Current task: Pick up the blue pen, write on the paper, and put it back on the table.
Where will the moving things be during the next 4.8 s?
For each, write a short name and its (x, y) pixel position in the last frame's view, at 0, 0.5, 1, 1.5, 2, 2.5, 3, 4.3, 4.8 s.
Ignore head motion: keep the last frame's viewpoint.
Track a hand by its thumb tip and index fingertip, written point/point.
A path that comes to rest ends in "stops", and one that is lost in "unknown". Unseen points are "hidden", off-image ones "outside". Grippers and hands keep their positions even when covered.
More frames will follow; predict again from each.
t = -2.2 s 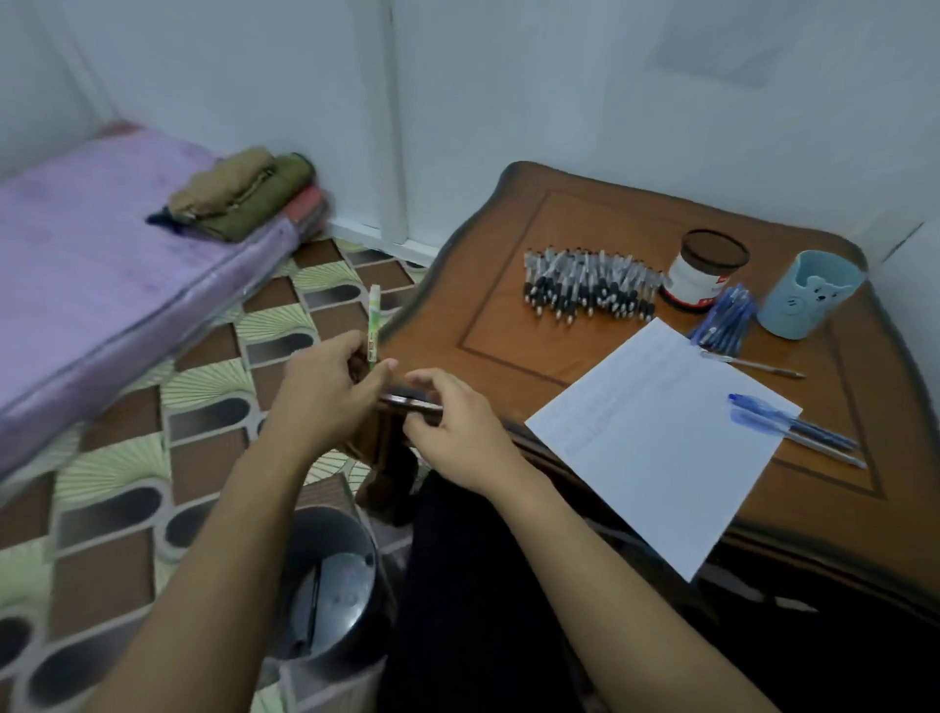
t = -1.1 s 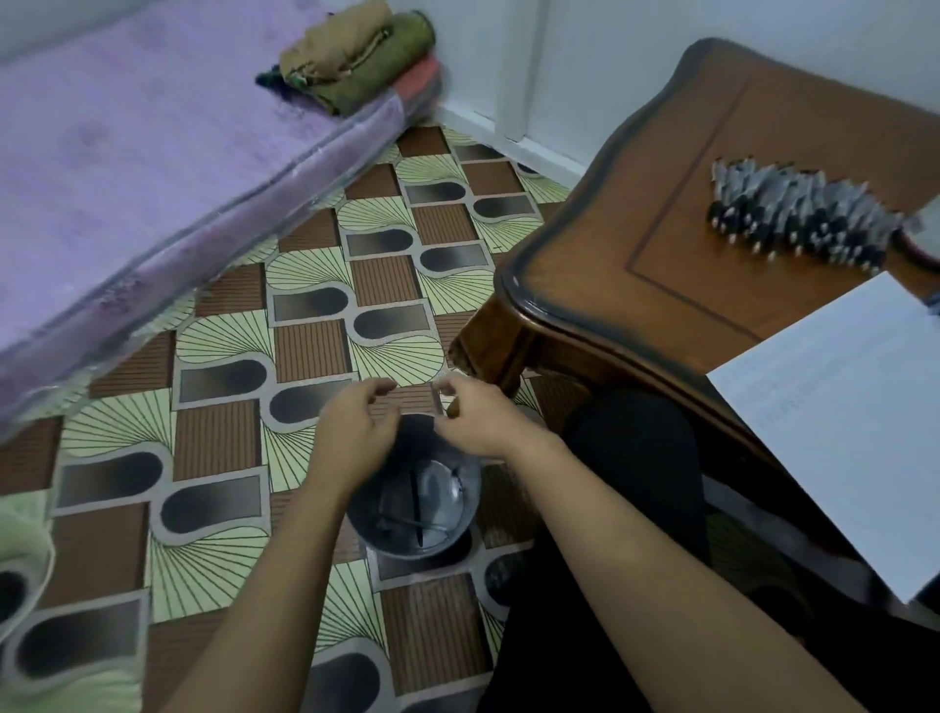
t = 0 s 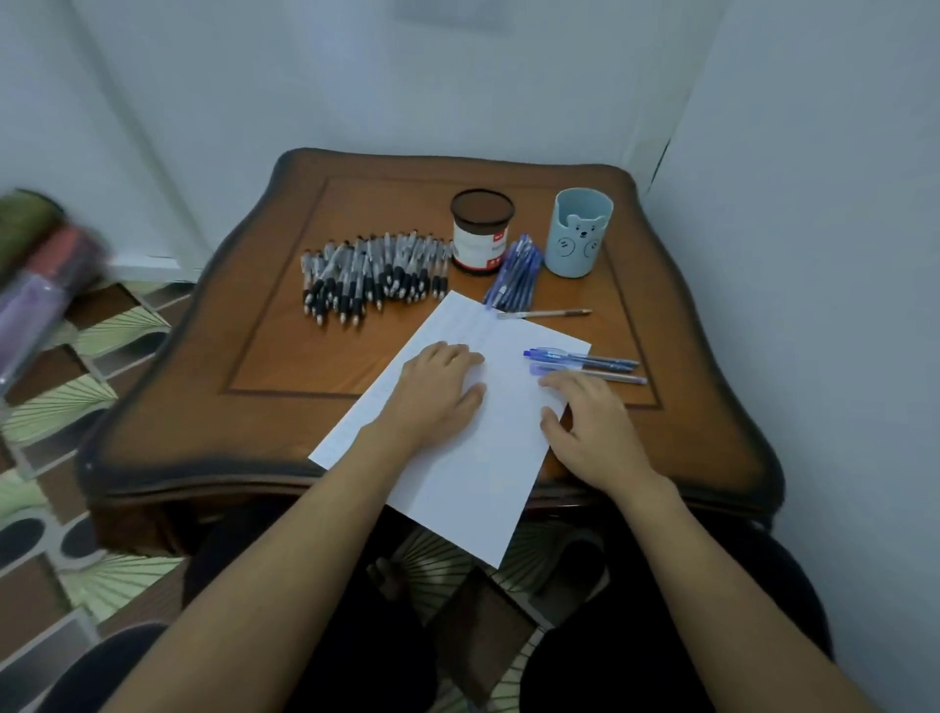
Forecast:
blue retractable pen: (582, 360) (582, 360) (552, 347) (421, 338) (423, 344) (434, 311) (416, 320) (427, 321) (430, 323)
left hand: (480, 380)/(480, 356) (504, 347)/(523, 326) (503, 342)/(502, 337) (383, 307)/(390, 303) (393, 284)/(426, 302) (431, 279)/(461, 310) (437, 341)/(430, 341) (431, 346)/(431, 344) (439, 349)/(440, 348)
right hand: (546, 409)/(539, 385) (539, 411)/(530, 380) (538, 410)/(532, 376) (530, 409)/(525, 374) (514, 420)/(502, 379) (508, 427)/(506, 376) stops

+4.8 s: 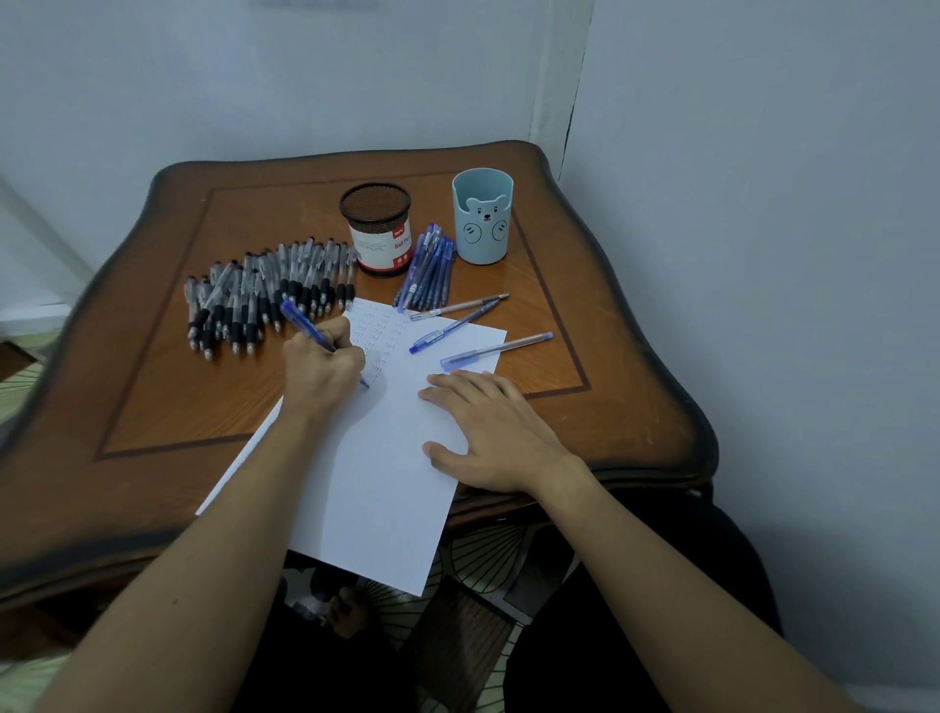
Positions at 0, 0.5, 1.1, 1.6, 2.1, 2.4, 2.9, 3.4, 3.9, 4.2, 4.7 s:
blue retractable pen: (323, 341) (318, 340) (364, 335) (400, 272) (412, 261) (412, 262) hidden hidden hidden hidden hidden
blue retractable pen: (455, 326) (455, 326) (455, 326) (455, 326) (455, 326) (460, 323) (401, 308) (316, 344) (298, 355) (322, 337) (338, 352)
left hand: (346, 365)/(341, 366) (343, 365)/(335, 366) (363, 295)/(383, 319) (388, 278)/(392, 296) (399, 278)/(408, 264) (428, 322)/(431, 317) (364, 296)/(368, 307) (260, 280)/(309, 290) (305, 317)/(310, 293) (285, 295)/(349, 316) (362, 338)/(362, 338)

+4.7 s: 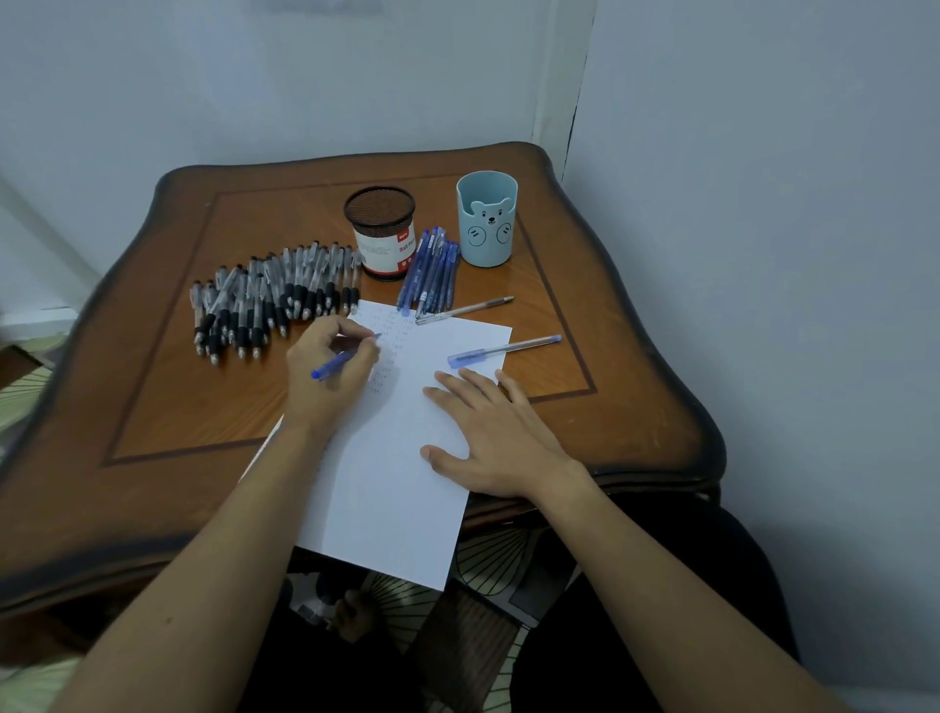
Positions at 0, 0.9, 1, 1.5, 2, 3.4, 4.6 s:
blue retractable pen: (345, 357) (319, 349) (321, 350) (322, 349) (329, 351) (416, 288) (412, 271)
left hand: (368, 342)/(368, 342) (340, 371)/(326, 372) (340, 370)/(327, 372) (344, 370)/(332, 372) (351, 371)/(336, 374) (427, 279)/(425, 280) (425, 322)/(417, 319)

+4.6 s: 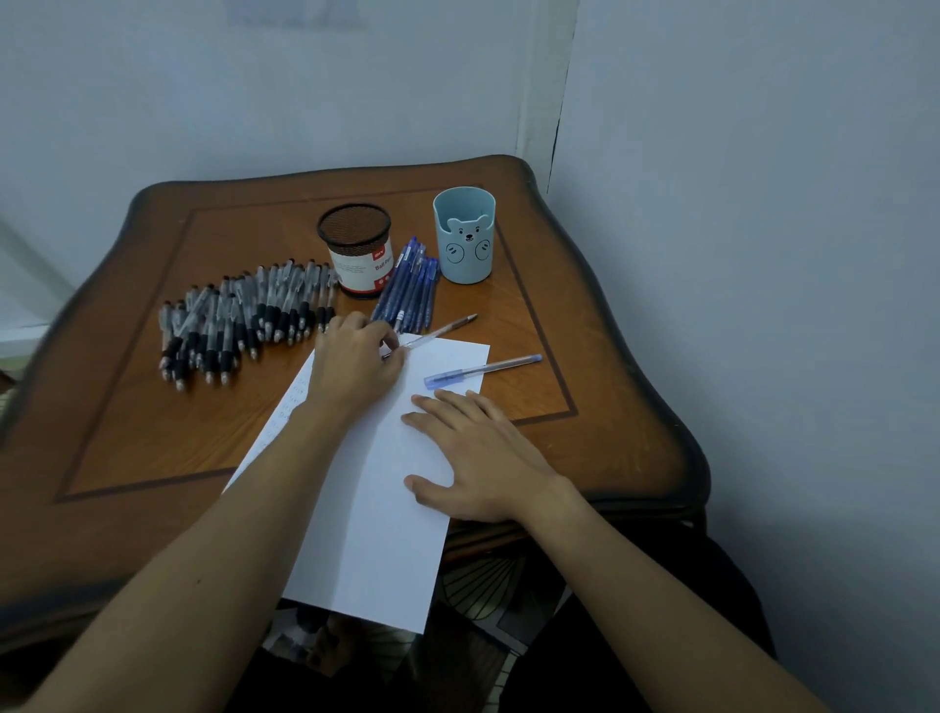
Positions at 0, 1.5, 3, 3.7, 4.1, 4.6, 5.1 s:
clear pen with dark tip: (433, 335) (284, 380) (292, 391) (279, 383) outside outside hidden
left hand: (402, 342)/(393, 338) (330, 375)/(327, 371) (319, 397)/(317, 409) (329, 386)/(327, 381) (97, 423)/(84, 426) outside outside
right hand: (407, 474)/(405, 408) (408, 473)/(404, 409) (407, 474)/(403, 408) (406, 470)/(402, 407) (210, 467)/(204, 415) outside outside

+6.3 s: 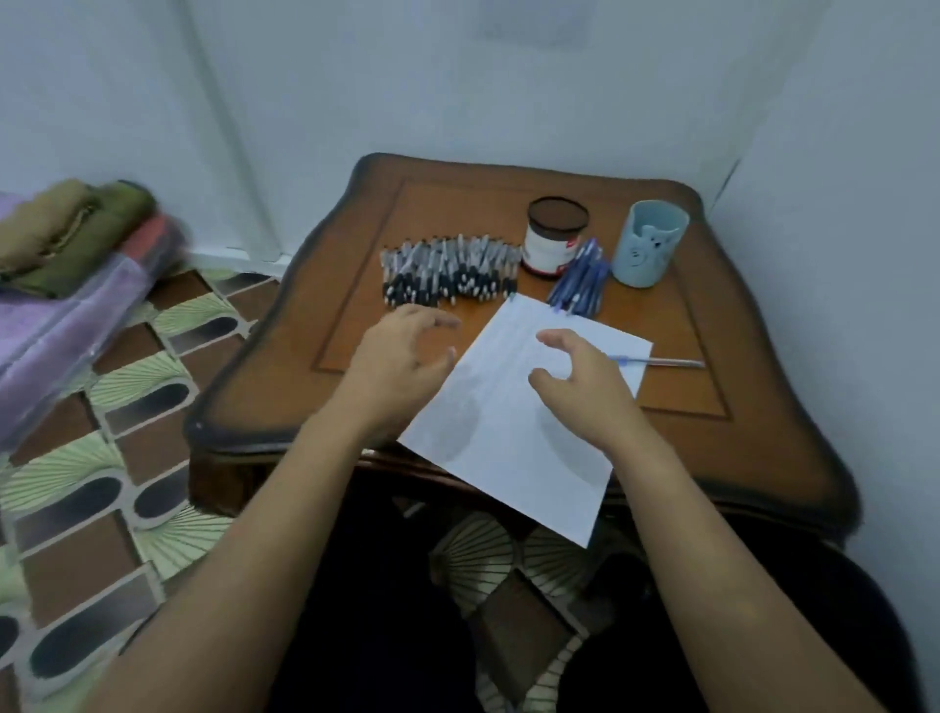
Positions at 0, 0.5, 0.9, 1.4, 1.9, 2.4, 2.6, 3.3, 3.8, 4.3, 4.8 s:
clear pen with light blue ends: (654, 362) (654, 362) (634, 356) (590, 349) (564, 321) (562, 327) (564, 331) (485, 329) (489, 328) (495, 334) (497, 333)
light blue pen cap: (618, 360) (618, 360) (601, 363) (598, 360) (596, 357) (595, 363) (592, 364) (639, 388) (632, 374) stops
left hand: (450, 346)/(458, 322) (595, 359)/(593, 336) (603, 359)/(593, 354) (595, 351)/(586, 337) (570, 321)/(572, 324) (573, 320)/(577, 345) (571, 320)/(577, 345) (505, 328)/(514, 332) (510, 349)/(504, 350) (501, 355)/(496, 355) (502, 355)/(502, 355)
right hand: (534, 367)/(536, 330) (631, 396)/(647, 373) (631, 398)/(644, 373) (632, 397)/(643, 373) (634, 386)/(639, 362) (605, 359)/(598, 387) (598, 357)/(596, 387) (637, 381)/(632, 375) (622, 364)/(631, 350) (553, 416)/(549, 376) (551, 415)/(547, 377)

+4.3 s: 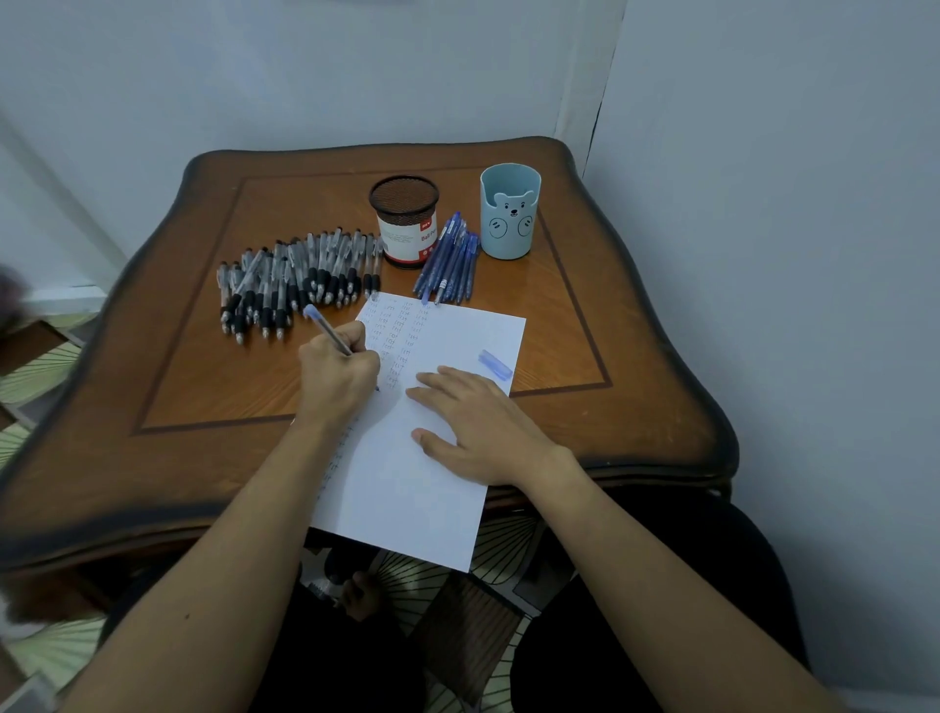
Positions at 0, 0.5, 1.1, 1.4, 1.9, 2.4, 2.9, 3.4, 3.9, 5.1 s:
clear pen with light blue ends: (341, 347) (341, 347) (346, 350) (349, 352) (332, 346) (352, 338) (386, 343) (420, 348) (417, 315) (441, 277)
light blue pen cap: (495, 365) (495, 365) (495, 365) (495, 365) (490, 365) (485, 365) (467, 363) (481, 359) (456, 324) (429, 303)
left hand: (359, 367)/(347, 371) (360, 367)/(352, 370) (368, 369)/(357, 374) (367, 369)/(357, 371) (385, 331)/(366, 335) (382, 336)/(385, 336) (412, 341)/(421, 347) (462, 349)/(447, 356) (405, 301)/(432, 308) (411, 310)/(395, 286)
right hand: (418, 425)/(413, 380) (416, 425)/(411, 381) (417, 426)/(412, 382) (416, 426)/(411, 383) (453, 383)/(440, 359) (481, 360)/(478, 351) (458, 365)/(456, 351) (473, 362)/(467, 347) (504, 344)/(498, 320) (489, 340)/(497, 307)

